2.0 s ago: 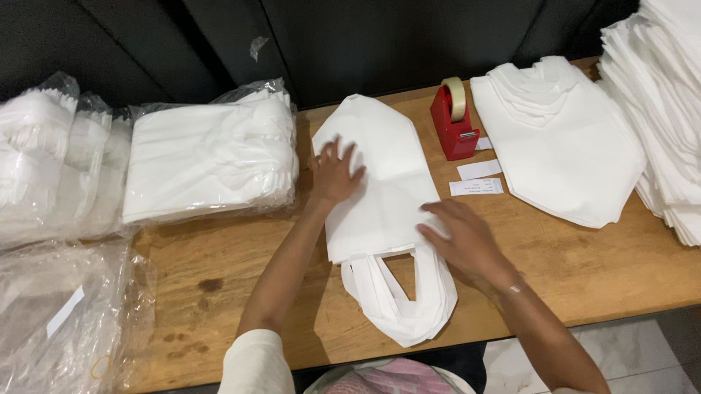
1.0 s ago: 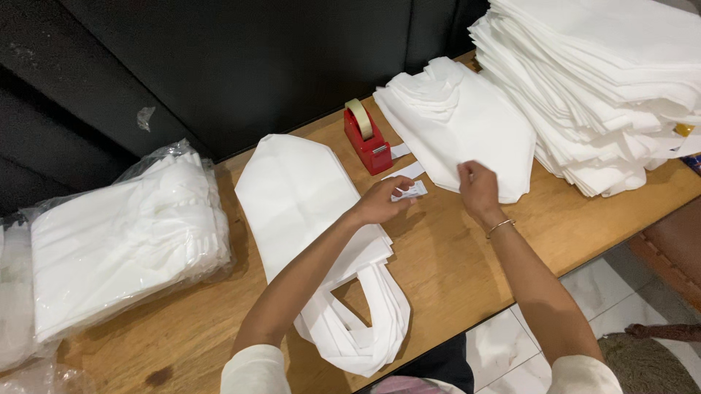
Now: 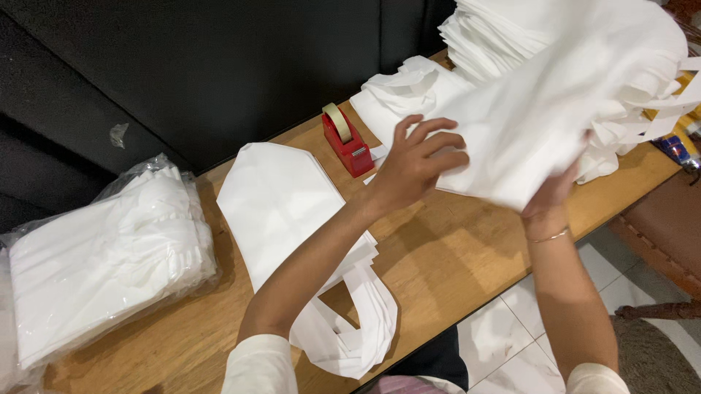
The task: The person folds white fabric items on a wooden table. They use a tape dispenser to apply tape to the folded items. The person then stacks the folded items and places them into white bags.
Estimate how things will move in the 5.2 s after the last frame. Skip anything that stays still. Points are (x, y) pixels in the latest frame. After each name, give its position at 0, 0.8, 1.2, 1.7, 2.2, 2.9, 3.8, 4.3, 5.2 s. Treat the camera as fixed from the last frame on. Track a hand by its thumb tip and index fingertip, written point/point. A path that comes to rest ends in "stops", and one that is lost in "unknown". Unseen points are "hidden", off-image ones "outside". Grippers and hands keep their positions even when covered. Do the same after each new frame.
white fabric tote bag: (537, 120) (435, 162) (442, 149) (355, 142) (285, 218) (285, 222) (279, 226) (290, 224) (290, 224)
left hand: (434, 152)/(462, 162) (350, 115)/(363, 112) (403, 103)/(366, 45) (297, 107)/(266, 68) (245, 218)/(225, 201) (238, 222)/(208, 216) (237, 237)/(212, 229) (252, 240)/(226, 227) (370, 204)/(369, 182)
right hand: (590, 133)/(533, 96) (486, 209)/(480, 208) (582, 197)/(510, 171) (428, 246)/(433, 246) (363, 312)/(349, 275) (351, 219)/(350, 201) (320, 246)/(332, 214) (323, 245)/(333, 207) (422, 179)/(430, 170)

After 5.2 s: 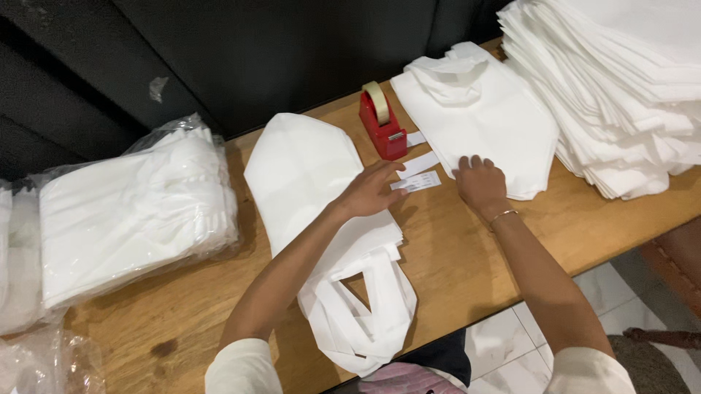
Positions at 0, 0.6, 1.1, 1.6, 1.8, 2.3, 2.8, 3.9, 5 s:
white fabric tote bag: (482, 126) (491, 102) (496, 128) (490, 96) (453, 107) (341, 142) (314, 193) (312, 199) (312, 199)
left hand: (403, 192)/(405, 168) (440, 114)/(435, 123) (484, 130)/(495, 105) (431, 99)/(398, 71) (392, 114)/(396, 88) (272, 95)/(245, 61) (261, 169)/(245, 146) (299, 191)/(284, 171) (429, 198)/(430, 180)
right hand: (456, 172)/(465, 164) (556, 153)/(547, 160) (466, 203)/(459, 183) (679, 184)/(562, 150) (501, 181)/(499, 175) (426, 242)/(416, 199) (379, 316)/(363, 290) (304, 218)/(303, 188) (451, 173)/(456, 160)

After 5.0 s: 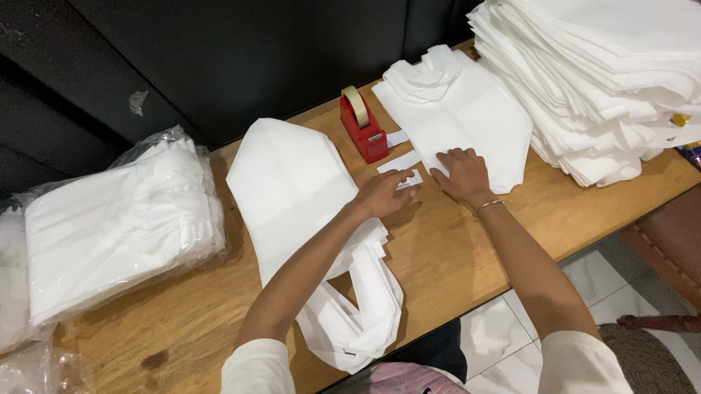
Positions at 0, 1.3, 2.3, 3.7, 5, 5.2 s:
white fabric tote bag: (460, 123) (468, 85) (496, 135) (295, 197) stops
left hand: (411, 195)/(413, 177) (426, 125)/(418, 123) (438, 99)/(447, 107) (253, 185)/(234, 162) (364, 173)/(364, 156) (391, 179)/(392, 163)
right hand: (433, 170)/(438, 158) (517, 109)/(514, 110) (590, 146)/(572, 138) (365, 312)/(348, 284) (440, 174)/(446, 166) (454, 167)/(452, 163)

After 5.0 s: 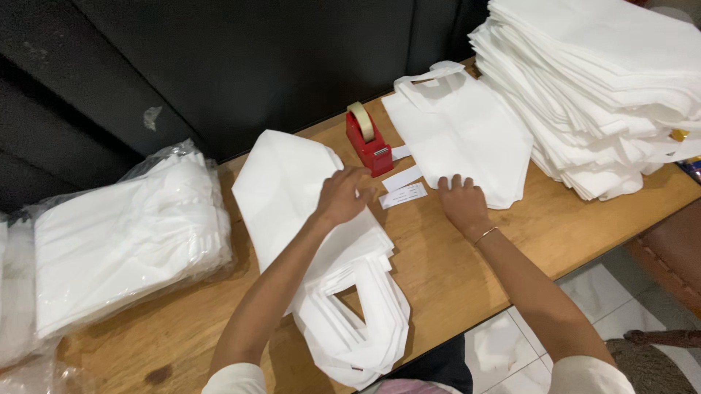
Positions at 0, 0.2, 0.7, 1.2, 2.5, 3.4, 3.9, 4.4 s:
white fabric tote bag: (462, 137) (463, 136) (475, 114) (488, 121) (306, 172) (307, 214) stops
left hand: (369, 190)/(369, 173) (396, 196)/(397, 180) (430, 126)/(411, 126) (448, 128)/(465, 120) (249, 130)/(231, 109) (263, 198)/(246, 178) (313, 204)/(300, 182) (412, 198)/(415, 179)
right hand: (443, 191)/(448, 183) (457, 184)/(455, 181) (494, 175)/(488, 174) (519, 166)/(466, 170) (396, 269)/(372, 238) (384, 291)/(401, 303) (359, 235)/(352, 223) (455, 189)/(456, 177)

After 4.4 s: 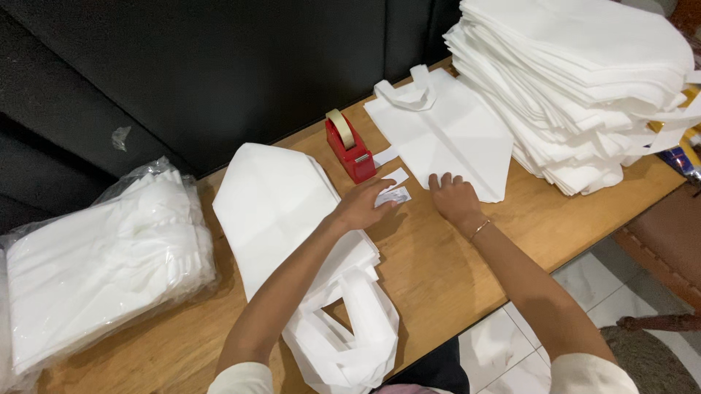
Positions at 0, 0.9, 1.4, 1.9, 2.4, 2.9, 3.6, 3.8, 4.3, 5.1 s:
white fabric tote bag: (444, 137) (449, 170) (497, 153) (431, 183) (298, 161) (272, 230) (279, 231) (274, 232) (274, 232) (282, 227)
left hand: (393, 204)/(395, 185) (445, 147)/(453, 125) (439, 160)/(438, 170) (372, 130)/(345, 95) (251, 150)/(223, 120) (238, 222)/(220, 201) (248, 229)/(231, 209) (251, 229)/(234, 205) (282, 206)/(269, 191) (233, 202)/(205, 202)
right hand: (437, 191)/(438, 178) (445, 229)/(435, 209) (585, 177)/(533, 160) (491, 221)/(477, 192) (401, 270)/(414, 212) (368, 339)/(356, 309) (354, 291)/(354, 275) (303, 275)/(293, 254) (283, 210)/(283, 196) (292, 173)/(310, 151)

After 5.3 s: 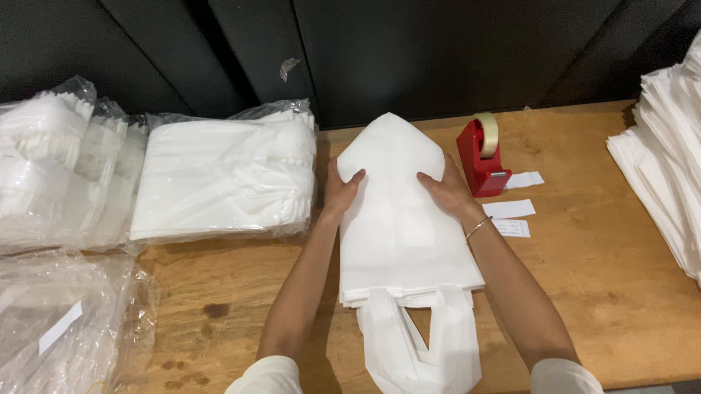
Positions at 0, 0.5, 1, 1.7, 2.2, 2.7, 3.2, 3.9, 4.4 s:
left hand: (366, 167)/(336, 155) (406, 185)/(393, 156) (418, 196)/(403, 173) (418, 202)/(403, 175) (418, 202)/(403, 174) (418, 202)/(402, 175) (417, 203)/(402, 176) (406, 199)/(401, 177) (408, 197)/(399, 165)
right hand: (418, 172)/(444, 154) (417, 158)/(432, 132) (404, 156)/(420, 134) (410, 158)/(420, 156) (409, 156)/(415, 155) (400, 159)/(427, 133) (408, 159)/(414, 152) (408, 167)/(411, 163) (409, 173)/(402, 165)

